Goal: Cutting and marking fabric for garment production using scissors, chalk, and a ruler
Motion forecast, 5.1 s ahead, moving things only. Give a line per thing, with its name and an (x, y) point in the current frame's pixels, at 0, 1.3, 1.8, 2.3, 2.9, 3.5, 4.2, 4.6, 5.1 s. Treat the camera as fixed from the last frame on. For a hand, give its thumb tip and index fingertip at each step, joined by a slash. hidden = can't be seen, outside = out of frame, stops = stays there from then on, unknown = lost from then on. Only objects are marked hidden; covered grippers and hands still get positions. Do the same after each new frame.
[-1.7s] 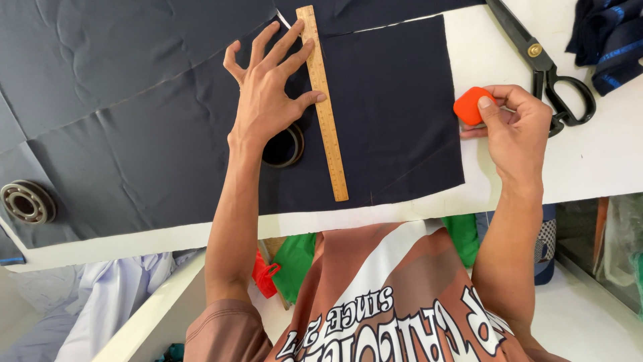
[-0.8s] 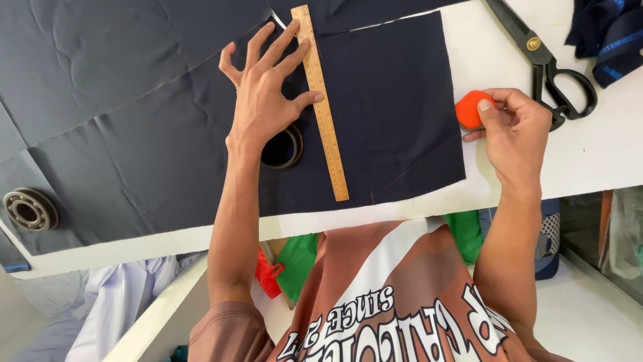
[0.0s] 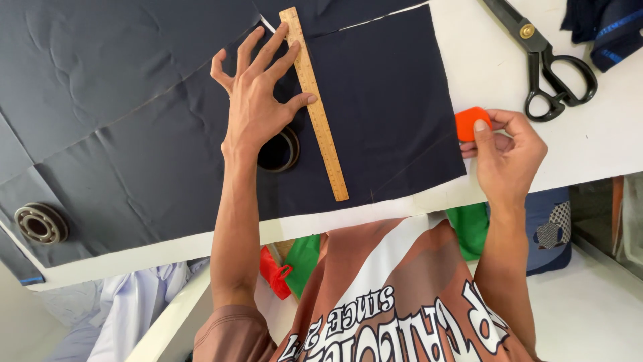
orange tailor's chalk: (472, 124) (491, 178) (487, 184) (485, 180) (477, 179) (450, 162) (463, 129) (439, 122) (452, 111)
right hand: (481, 120)/(480, 117) (500, 176)/(500, 170) (496, 179)/(494, 176) (494, 176)/(494, 172) (482, 174)/(482, 168) (454, 166)/(450, 153) (460, 138)/(458, 121) (451, 125)/(446, 109) (458, 113)/(458, 98)

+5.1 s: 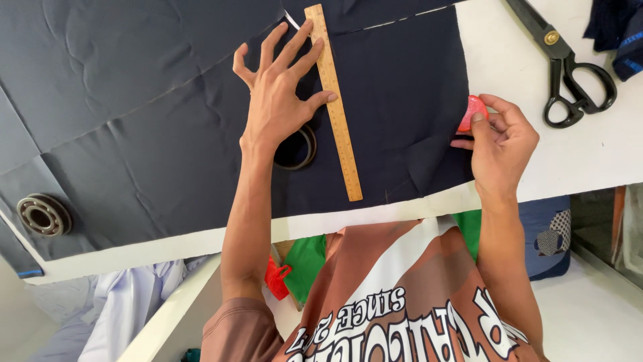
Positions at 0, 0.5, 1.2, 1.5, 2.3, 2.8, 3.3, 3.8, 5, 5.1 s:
orange tailor's chalk: (473, 113) (469, 92) (426, 65) (403, 51) (372, 61) (355, 51) (360, 52) (358, 52) (345, 16) outside
left hand: (341, 90)/(323, 46) (341, 91)/(322, 47) (339, 92)/(320, 45) (338, 91)/(319, 44) (330, 99)/(317, 45) (324, 98)/(315, 45) (328, 92)/(314, 45) stops
right hand: (480, 115)/(480, 100) (466, 90)/(464, 79) (427, 75)/(428, 71) (416, 52)/(408, 34) (376, 62)/(373, 43) (364, 50)/(357, 32) (365, 53)/(357, 36) (359, 57)/(359, 56) (347, 5)/(362, 7) outside

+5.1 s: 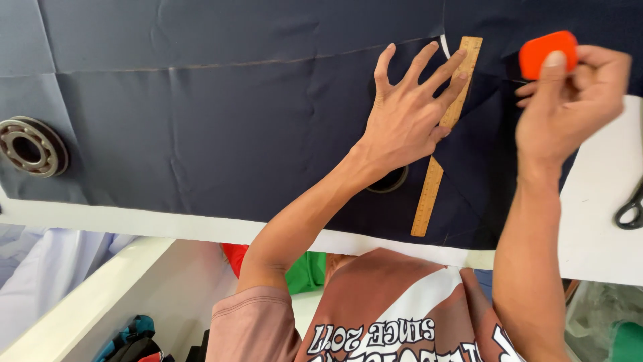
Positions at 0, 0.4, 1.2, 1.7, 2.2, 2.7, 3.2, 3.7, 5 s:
orange tailor's chalk: (548, 55) (595, 204) (570, 267) (557, 299) (571, 288) (586, 276) (602, 264) (602, 244) hidden
wooden ruler: (445, 136) (445, 136) (445, 136) (450, 153) (435, 154) (429, 166) (602, 185) (614, 172) outside
black tailor's scissors: (632, 206) (632, 206) (632, 206) (632, 206) (632, 206) (632, 206) (632, 206) (632, 206) outside
left hand: (441, 128)/(463, 74) (442, 125)/(464, 78) (449, 131)/(464, 82) (454, 145)/(489, 108) (394, 294)/(406, 301) (442, 329)/(441, 328) (443, 315)/(450, 308) (431, 318)/(440, 310) (382, 289)/(387, 276)
right hand: (562, 49)/(571, 61) (602, 200)/(616, 181) (593, 178)/(595, 180) (557, 275)/(558, 272) (403, 224)/(431, 229) (436, 221)/(446, 224) (582, 239)/(584, 250) (589, 220)/(597, 226) (633, 173)/(635, 197)

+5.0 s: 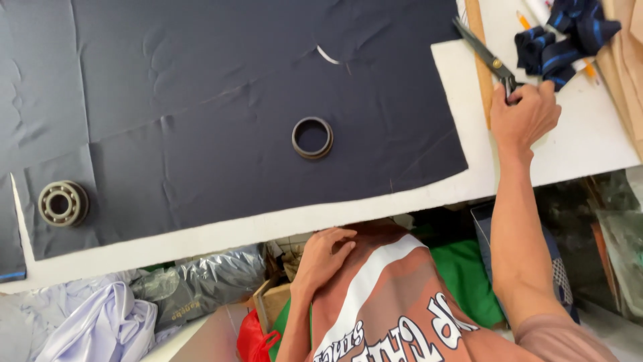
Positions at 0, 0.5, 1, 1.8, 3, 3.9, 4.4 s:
black tailor's scissors: (503, 72) (523, 59) (532, 50) hidden hidden (526, 62) hidden
dark metal ring weight: (312, 138) (312, 138) (312, 138) (311, 138) (328, 151) (463, 35) hidden
navy fabric trouser panel: (246, 151) (246, 151) (246, 151) (246, 151) (251, 168) (271, 165) (252, 162)
left hand: (353, 243)/(357, 236) (366, 235)/(366, 226) (359, 240)/(359, 231) (122, 238)/(111, 236) (211, 184)/(175, 171) (214, 186)/(184, 173) (123, 176)/(97, 173)
right hand: (498, 90)/(511, 103) (515, 77)/(523, 98) (491, 80)/(506, 86) (289, 165)/(302, 111) (306, 164)/(322, 125) (437, 40)/(478, 10) (472, 111)/(493, 108)

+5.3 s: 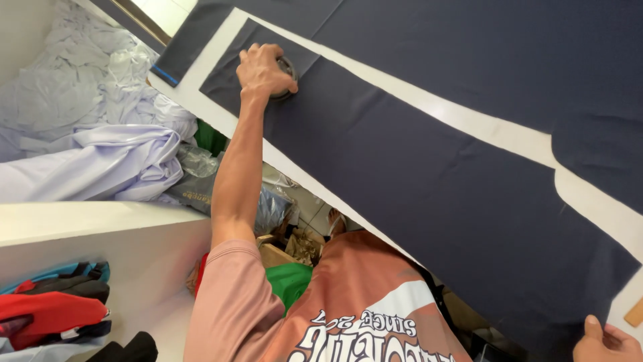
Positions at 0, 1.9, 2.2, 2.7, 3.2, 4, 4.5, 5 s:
steel ball bearing weight: (276, 77) (409, 55) stops
navy fabric trouser panel: (422, 179) (415, 163) (409, 148) (397, 157) (390, 151) (441, 185) (391, 169) (410, 175)
left hand: (299, 88)/(281, 51) (307, 109)/(298, 95) (284, 111)/(294, 104) (325, 117)/(308, 118) (289, 99)/(283, 100) (333, 141)/(335, 137) (346, 136)/(346, 141) (361, 158)/(353, 124)
right hand: (593, 316)/(603, 328) (484, 121)/(483, 116) (338, 163)/(348, 143) (496, 218)/(508, 221) (479, 200)/(501, 210) (556, 217)/(570, 219) (401, 189)/(415, 173) (450, 201)/(458, 200)

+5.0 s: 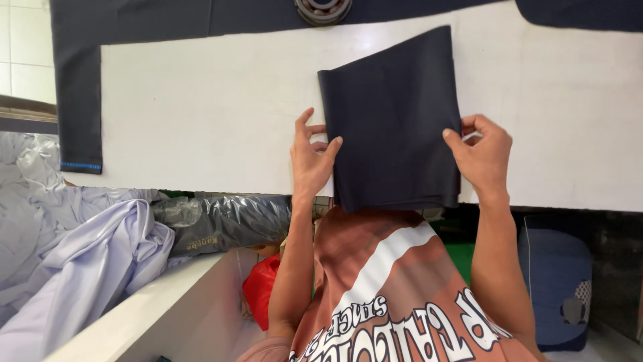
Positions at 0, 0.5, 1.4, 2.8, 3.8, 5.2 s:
navy fabric trouser panel: (392, 126) (375, 128) (417, 137) outside hidden outside
left hand: (337, 141)/(309, 110) (358, 132)/(322, 112) (402, 141)/(380, 112) (523, 156)/(516, 148) (499, 159)/(501, 154) (463, 89)/(461, 90)
right hand: (446, 132)/(453, 126) (424, 145)/(433, 129) (439, 155)/(450, 132) outside (608, 101)/(618, 88) outside

